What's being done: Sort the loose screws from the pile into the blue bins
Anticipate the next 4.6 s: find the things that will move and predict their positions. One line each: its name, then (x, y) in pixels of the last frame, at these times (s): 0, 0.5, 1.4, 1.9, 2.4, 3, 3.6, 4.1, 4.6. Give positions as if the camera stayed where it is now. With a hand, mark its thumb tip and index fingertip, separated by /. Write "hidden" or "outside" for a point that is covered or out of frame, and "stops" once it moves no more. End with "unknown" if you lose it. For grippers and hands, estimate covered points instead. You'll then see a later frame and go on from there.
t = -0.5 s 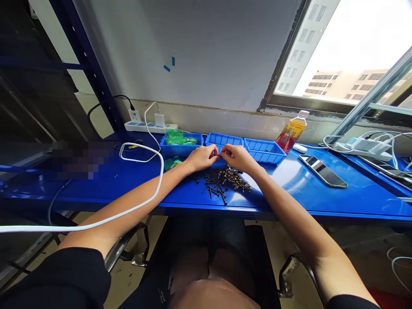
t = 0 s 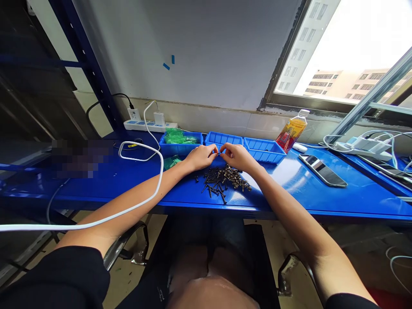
left hand: (215, 155)/(217, 156) (216, 157)/(217, 157) (200, 179)/(206, 179) unknown

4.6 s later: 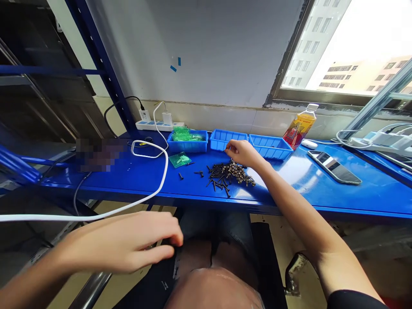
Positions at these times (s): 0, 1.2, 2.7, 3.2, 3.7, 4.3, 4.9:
small black screw: (227, 150) (223, 147) (240, 136) (245, 137) hidden hidden hidden
left hand: (180, 240)/(189, 246) (220, 144)/(221, 150) (222, 153)/(222, 154) (225, 160)/(226, 159) (220, 163)/(221, 162) (213, 160)/(211, 160) (213, 162)/(210, 162)
right hand: (226, 151)/(225, 152) (226, 148)/(224, 148) (239, 137)/(237, 138) (243, 136)/(243, 139) (239, 139)/(238, 141) (218, 155)/(218, 157) (223, 153)/(223, 155)

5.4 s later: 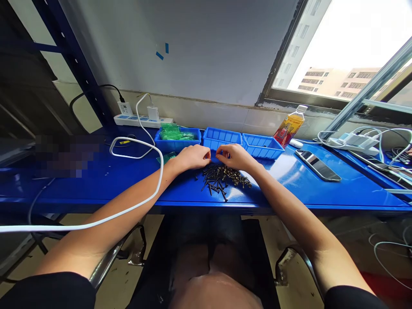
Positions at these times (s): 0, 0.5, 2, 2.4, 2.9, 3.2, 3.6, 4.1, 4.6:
left hand: (209, 161)/(207, 161) (212, 153)/(211, 152) (213, 157)/(214, 158) stops

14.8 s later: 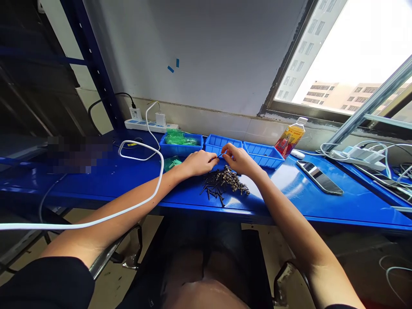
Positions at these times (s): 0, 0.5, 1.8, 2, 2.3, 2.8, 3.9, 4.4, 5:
small black screw: (220, 155) (219, 156) (219, 156) (220, 156) (219, 157) (219, 156) (242, 143) hidden hidden
right hand: (223, 157)/(220, 155) (223, 157)/(221, 157) (223, 157)/(221, 159) (223, 156)/(221, 159) (222, 157)/(220, 160) (223, 156)/(221, 158) (242, 144)/(241, 147) (242, 146)/(240, 148) (233, 164)/(230, 166)

